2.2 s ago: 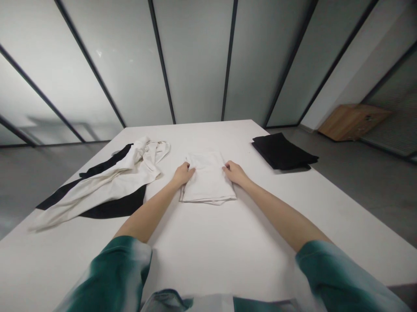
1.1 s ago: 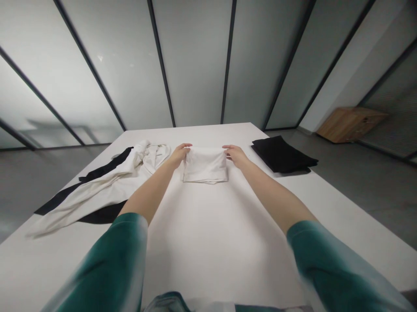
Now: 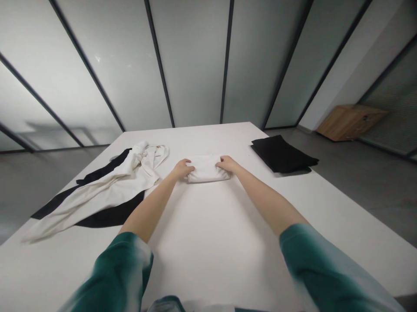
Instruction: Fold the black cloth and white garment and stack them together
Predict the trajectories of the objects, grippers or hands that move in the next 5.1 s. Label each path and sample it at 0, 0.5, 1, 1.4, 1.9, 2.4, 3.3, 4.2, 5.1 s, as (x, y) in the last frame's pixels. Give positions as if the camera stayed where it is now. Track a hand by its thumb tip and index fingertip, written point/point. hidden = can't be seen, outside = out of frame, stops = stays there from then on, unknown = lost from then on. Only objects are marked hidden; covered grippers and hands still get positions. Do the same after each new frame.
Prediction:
folded white garment: (207, 169) (208, 162) (209, 166) (208, 166) (209, 167) (209, 165) (208, 166) (208, 167) (220, 163)
left hand: (194, 170)/(191, 164) (195, 151)/(194, 146) (206, 169)/(204, 164) (199, 168)/(199, 164) (193, 164)/(191, 162) (191, 164)/(188, 162) (192, 167)/(191, 165) (193, 168)/(194, 164) (192, 163)/(193, 162)
right hand: (218, 165)/(217, 164) (221, 151)/(220, 150) (211, 169)/(210, 163) (214, 170)/(213, 164) (232, 163)/(230, 164) (231, 164)/(229, 166) (223, 167)/(224, 167) (217, 163)/(214, 158) (229, 157)/(223, 156)

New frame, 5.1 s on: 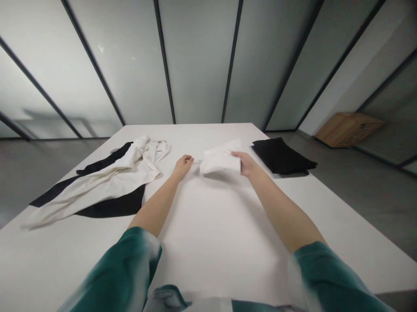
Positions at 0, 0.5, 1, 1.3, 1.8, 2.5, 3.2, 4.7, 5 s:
folded white garment: (220, 161) (299, 133) (281, 148) stops
left hand: (192, 159)/(193, 158) (196, 164)/(196, 163) (195, 166)/(196, 163) (195, 166)/(196, 163) (196, 167)/(196, 165) (194, 172)/(187, 163) stops
right hand: (229, 155)/(223, 154) (301, 129)/(306, 120) (289, 153)/(292, 148) (288, 155)/(292, 153) unknown

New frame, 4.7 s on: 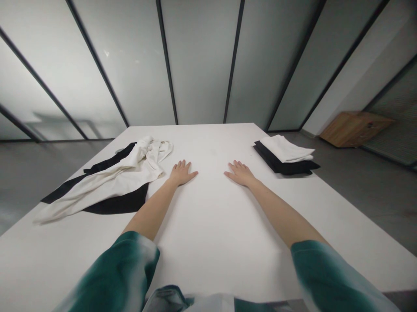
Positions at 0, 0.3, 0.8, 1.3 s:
left hand: (197, 172)/(189, 163) (197, 172)/(189, 164) (197, 172)/(189, 163) (184, 162)/(183, 160)

